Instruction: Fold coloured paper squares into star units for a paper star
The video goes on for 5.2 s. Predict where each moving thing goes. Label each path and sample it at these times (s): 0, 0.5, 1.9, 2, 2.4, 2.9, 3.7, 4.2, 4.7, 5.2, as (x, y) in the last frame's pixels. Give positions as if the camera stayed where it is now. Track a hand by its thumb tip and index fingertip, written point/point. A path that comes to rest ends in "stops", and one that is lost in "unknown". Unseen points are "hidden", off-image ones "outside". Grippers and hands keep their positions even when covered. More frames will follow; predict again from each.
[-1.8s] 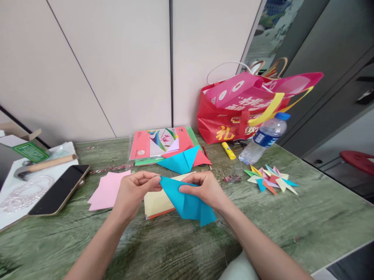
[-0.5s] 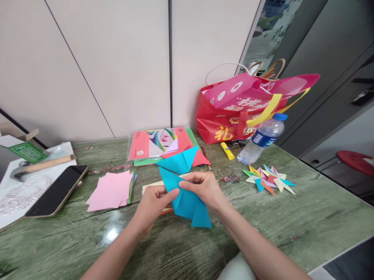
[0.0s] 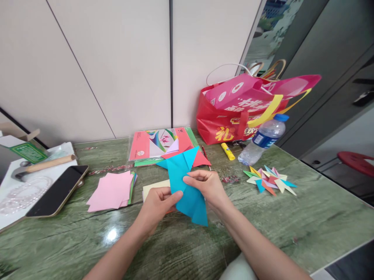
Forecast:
blue folded paper unit: (186, 193) (188, 194) (182, 203) (182, 203) (184, 196) (168, 232) (151, 238) (157, 229) (173, 202) (174, 162)
left hand: (184, 193)/(186, 199) (182, 191)/(184, 199) (169, 181)/(166, 192) (169, 181)/(165, 193) (179, 186)/(178, 203) (172, 207)/(151, 209) (161, 215)/(146, 216) (165, 204)/(149, 208) (162, 195)/(154, 205) (134, 167)/(135, 160)
right hand: (184, 180)/(185, 176) (185, 178)/(187, 175) (178, 188)/(179, 184) (178, 188)/(178, 184) (183, 179)/(185, 177) (179, 191)/(182, 160) (184, 193)/(180, 197) (176, 190)/(177, 174) (183, 180)/(187, 180) (197, 164)/(202, 167)

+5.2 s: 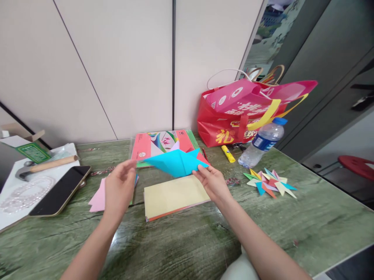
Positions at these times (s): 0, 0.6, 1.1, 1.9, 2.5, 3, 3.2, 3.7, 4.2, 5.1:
blue folded paper unit: (175, 163) (184, 155) stops
pale yellow paper sheet: (176, 195) (176, 195) (176, 195) (173, 195) (172, 192) (175, 190) (186, 184) (177, 180) (171, 188) (176, 209)
left hand: (137, 167)/(138, 161) (153, 222)/(161, 185) (154, 215)/(163, 184) (153, 215)/(160, 186) (158, 179)/(154, 172) (163, 185)/(167, 177) (166, 186)/(169, 172) (168, 189)/(170, 170) (163, 180)/(164, 171) (157, 202)/(167, 176)
right hand: (198, 165)/(203, 168) (197, 166)/(199, 167) (193, 171)/(193, 168) (180, 206)/(173, 179) (184, 179)/(179, 180) (176, 190)/(177, 181) (162, 217)/(166, 199) (176, 195)/(172, 181) (173, 212)/(168, 180) (167, 192)/(167, 182)

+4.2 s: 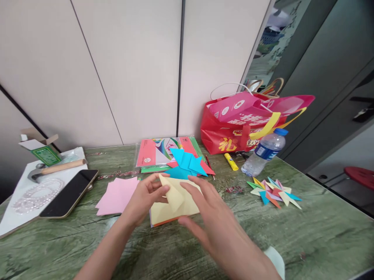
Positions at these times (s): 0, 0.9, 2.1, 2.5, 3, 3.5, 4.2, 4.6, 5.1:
pale yellow paper sheet: (178, 193) (182, 213) (182, 211) stops
left hand: (171, 185)/(171, 176) (165, 205)/(174, 180) (165, 187)/(159, 181) (167, 187)/(166, 187) (165, 185)/(165, 181) (163, 185)/(163, 183) (162, 183)/(162, 182) stops
right hand: (181, 216)/(177, 185) (173, 196)/(173, 187) (173, 195)/(174, 189) (175, 193)/(175, 190) stops

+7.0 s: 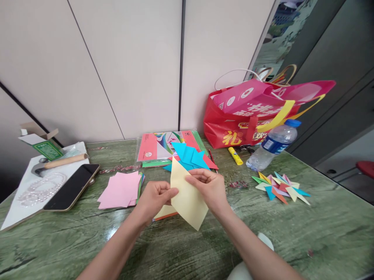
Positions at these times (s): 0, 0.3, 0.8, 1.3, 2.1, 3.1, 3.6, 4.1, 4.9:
pale yellow paper sheet: (188, 197) (188, 192) (185, 193) (181, 205) (181, 211) (181, 195) (168, 228) (157, 230) (165, 222)
left hand: (182, 189)/(178, 197) (182, 188)/(184, 189) (182, 186)/(186, 188) (170, 179)/(167, 187) (165, 177)/(164, 182) (178, 182)/(180, 191) (180, 196)/(170, 210) (175, 200)/(155, 208) (173, 195)/(171, 205)
right hand: (186, 176)/(188, 174) (188, 175)/(190, 172) (187, 176)/(188, 174) (178, 187)/(180, 184) (176, 191)/(178, 187) (184, 178)/(186, 173) (179, 189)/(182, 169) (181, 191)/(182, 174) (177, 188)/(176, 182)

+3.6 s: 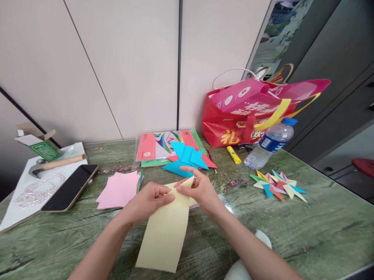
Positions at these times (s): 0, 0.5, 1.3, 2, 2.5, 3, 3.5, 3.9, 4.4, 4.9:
pale yellow paper sheet: (167, 228) (156, 230) (164, 222) (172, 218) (178, 205) (178, 210) (152, 170) (161, 170) (166, 168) (171, 188)
left hand: (178, 196)/(169, 210) (174, 200)/(154, 208) (172, 195)/(170, 205) (173, 192)/(163, 204) (168, 192)/(169, 204) (180, 192)/(178, 206) (138, 167)/(144, 163) (156, 171)/(161, 166) (170, 176)/(170, 166) (169, 191)/(168, 171)
right hand: (177, 189)/(180, 169) (180, 191)/(181, 174) (175, 188)/(175, 182) (178, 183)/(178, 186) (189, 171)/(189, 175) (186, 173)/(185, 177) (182, 182)/(179, 170) (176, 189)/(178, 182) (184, 177)/(192, 163) (174, 194)/(180, 170)

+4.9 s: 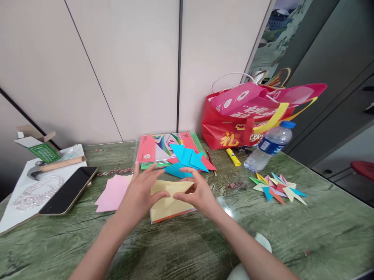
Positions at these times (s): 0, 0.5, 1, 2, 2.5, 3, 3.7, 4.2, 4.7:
pale yellow paper sheet: (171, 191) (171, 201) (173, 200) stops
left hand: (169, 193)/(168, 173) (171, 190)/(171, 190) (173, 190)/(174, 188) (170, 189)/(172, 186) stops
right hand: (174, 196)/(180, 171) (176, 189)/(182, 173) (176, 188)/(182, 176) (181, 180)/(184, 175) (188, 175)/(188, 173) (187, 176)/(186, 173) (183, 181)/(185, 173) (186, 178)/(186, 175) (189, 173)/(187, 175)

